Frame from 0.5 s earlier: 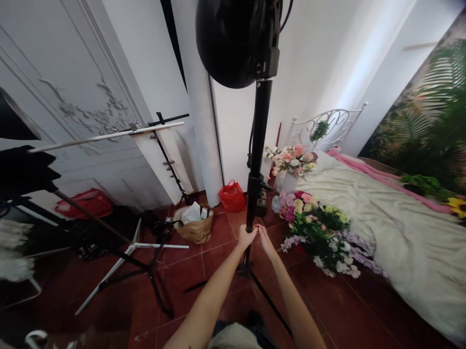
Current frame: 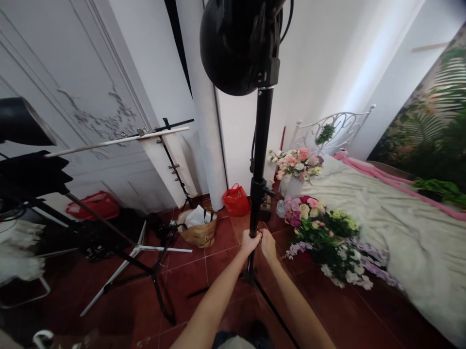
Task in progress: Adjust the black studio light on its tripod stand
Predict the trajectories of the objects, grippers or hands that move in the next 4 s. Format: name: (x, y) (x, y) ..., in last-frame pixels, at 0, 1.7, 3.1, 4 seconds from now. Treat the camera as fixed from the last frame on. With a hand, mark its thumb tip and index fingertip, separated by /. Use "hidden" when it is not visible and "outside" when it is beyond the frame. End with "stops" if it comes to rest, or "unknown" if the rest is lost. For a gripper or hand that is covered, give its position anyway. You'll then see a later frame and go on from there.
black dome-shaped lamp on tripod stand: (246, 48) (254, 43) (273, 239) hidden

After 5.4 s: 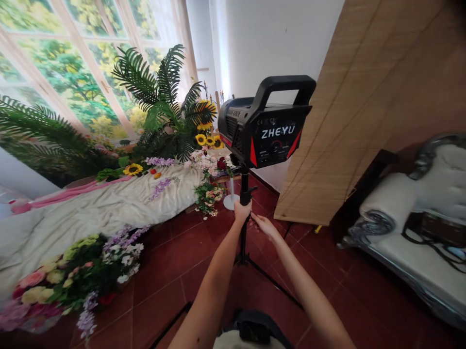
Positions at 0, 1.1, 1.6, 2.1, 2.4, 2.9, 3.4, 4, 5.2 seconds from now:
black ZHEYU studio light on tripod stand: (262, 131) (262, 129) (263, 130) (259, 127) (258, 90) (259, 27) stops
right hand: (251, 214)/(251, 222) (253, 214)/(256, 212) (240, 194)/(254, 174) (241, 196)/(248, 180) (241, 183)/(246, 171) (237, 158)/(244, 143) (247, 172)/(256, 154) (253, 220)/(252, 216) (258, 212)/(256, 223)

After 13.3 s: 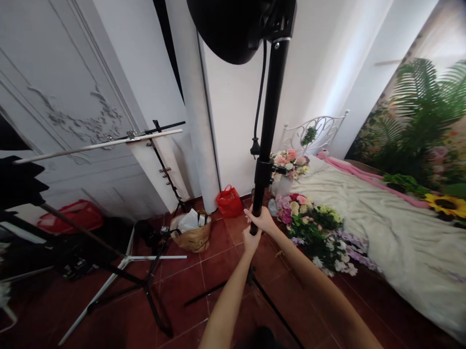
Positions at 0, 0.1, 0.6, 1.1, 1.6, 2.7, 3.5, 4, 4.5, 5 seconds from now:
black dome-shaped lamp on tripod stand: (244, 21) (246, 22) (252, 16) (251, 19) (246, 89) (242, 146) stops
right hand: (246, 211)/(250, 217) (246, 210)/(250, 216) (249, 175)/(255, 180) (250, 183)/(255, 187) (249, 216)/(251, 218) (251, 238)/(252, 233) (263, 230)/(263, 229) (261, 228)/(262, 232) stops

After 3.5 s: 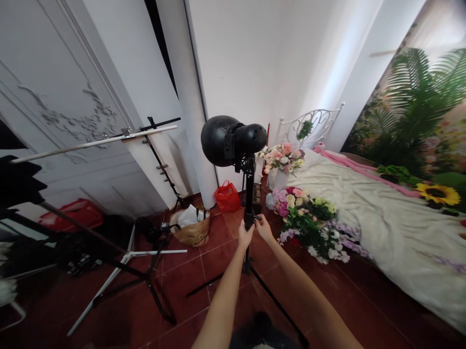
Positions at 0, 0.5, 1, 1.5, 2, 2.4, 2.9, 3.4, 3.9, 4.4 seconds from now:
left hand: (254, 224)/(252, 222) (253, 224)/(252, 223) (253, 224)/(250, 221) (252, 224)/(250, 221) (252, 228)/(246, 223) (252, 224)/(247, 222) (262, 227)/(251, 224) outside unknown
right hand: (255, 220)/(256, 220) (253, 218)/(255, 223) (257, 220)/(253, 223) (255, 220)/(255, 225) (250, 222)/(254, 232) (272, 289)/(269, 301) unknown

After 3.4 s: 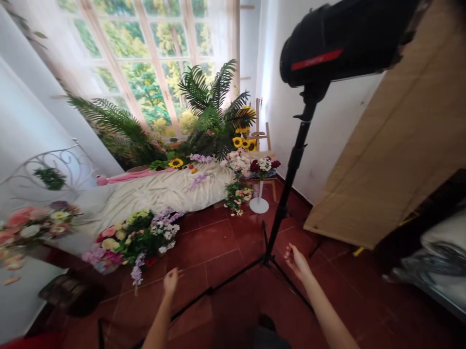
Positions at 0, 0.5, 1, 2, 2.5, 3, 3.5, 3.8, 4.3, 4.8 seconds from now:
black ZHEYU studio light on tripod stand: (342, 44) (334, 41) (322, 47) (332, 29) (320, 73) (308, 129) stops
left hand: (176, 261)/(177, 267) (298, 194)/(293, 194) (293, 193)/(291, 196) (300, 195)/(294, 195) (294, 200)/(290, 200) (292, 203)/(289, 198) (292, 199)/(289, 198) stops
right hand: (288, 245)/(288, 250) (298, 208)/(300, 210) (296, 206)/(295, 208) unknown

